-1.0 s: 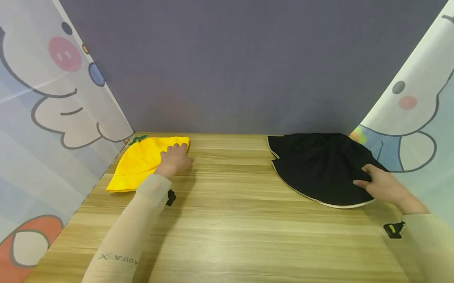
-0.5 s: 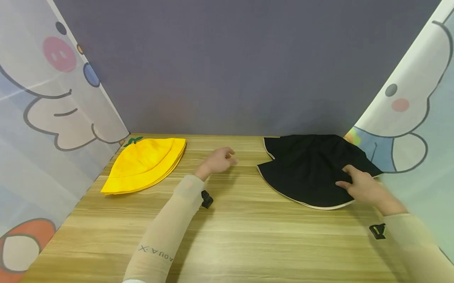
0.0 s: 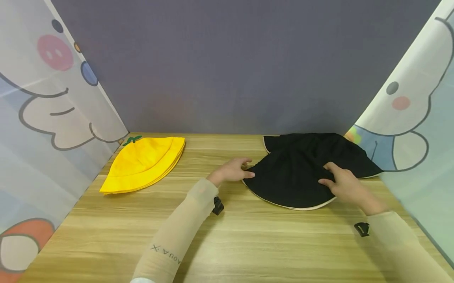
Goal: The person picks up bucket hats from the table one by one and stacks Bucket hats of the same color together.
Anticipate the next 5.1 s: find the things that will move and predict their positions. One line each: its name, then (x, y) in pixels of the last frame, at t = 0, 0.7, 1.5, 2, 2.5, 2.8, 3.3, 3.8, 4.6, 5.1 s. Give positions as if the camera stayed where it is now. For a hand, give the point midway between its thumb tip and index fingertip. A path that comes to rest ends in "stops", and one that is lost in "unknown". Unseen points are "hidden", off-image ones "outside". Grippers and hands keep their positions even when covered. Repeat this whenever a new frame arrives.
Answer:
black bucket hat with cream trim: (292, 176) (271, 178) (239, 187) (236, 201) (236, 201) (237, 203) (238, 204) (239, 207) stops
black bucket hat with cream trim: (305, 141) (305, 141) (305, 141) (305, 141) (305, 141) (305, 141) (305, 141) (305, 141) (305, 141) (308, 161)
left hand: (254, 169) (241, 172) (205, 188) (203, 198) (225, 203) (227, 210) stops
right hand: (325, 179) (306, 176) (273, 181) (272, 200) (256, 206) (253, 213) (256, 209) (280, 182) (334, 157) (336, 168)

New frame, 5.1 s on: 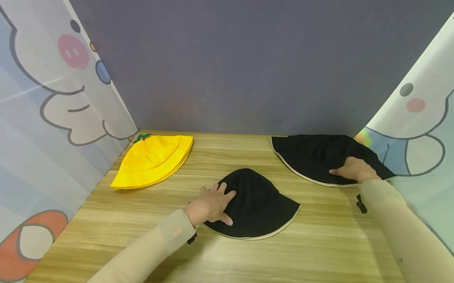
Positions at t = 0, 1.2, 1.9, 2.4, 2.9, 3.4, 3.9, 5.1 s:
black bucket hat with cream trim: (319, 160) (300, 162) (286, 162) (283, 161) (283, 152) (276, 154) (265, 162) (244, 203)
left hand: (234, 212) (233, 214) (237, 162) (247, 154) (250, 146) (238, 147) (221, 158) (200, 207)
right hand: (345, 170) (325, 164) (313, 164) (311, 163) (314, 151) (310, 151) (301, 163) (279, 207)

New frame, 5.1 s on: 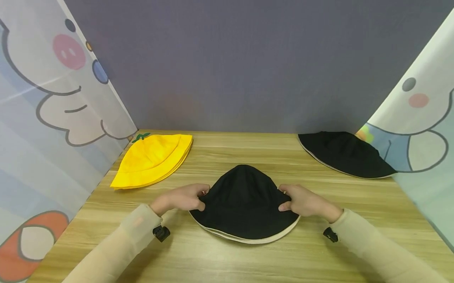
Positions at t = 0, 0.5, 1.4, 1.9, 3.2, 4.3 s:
black bucket hat with white lining: (345, 154) (345, 154) (345, 154) (345, 154) hidden (315, 159)
left hand: (199, 207) (207, 207) (237, 213) (236, 213) stops
right hand: (279, 206) (281, 210) (282, 209) (292, 197) unknown

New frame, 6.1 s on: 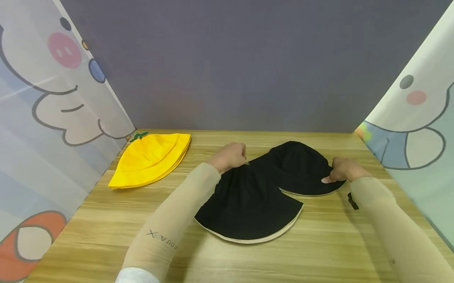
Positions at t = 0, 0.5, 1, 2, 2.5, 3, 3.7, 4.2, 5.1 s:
black bucket hat with white lining: hidden (297, 168) (295, 168) (289, 156) (270, 162) (253, 177) (245, 198) stops
left hand: (244, 160) (258, 161) (264, 163) (251, 150) (227, 161) (207, 174) (197, 202) (201, 205) (227, 215)

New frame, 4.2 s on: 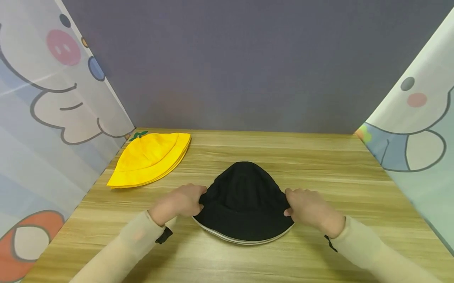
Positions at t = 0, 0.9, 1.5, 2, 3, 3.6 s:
black bucket hat with white lining: (244, 201) (245, 202) (246, 195) (248, 185) (262, 167) hidden
left hand: (201, 205) (227, 216) (229, 210) (233, 199) (251, 178) unknown
right hand: (289, 213) (272, 227) (271, 220) (265, 208) (277, 185) unknown

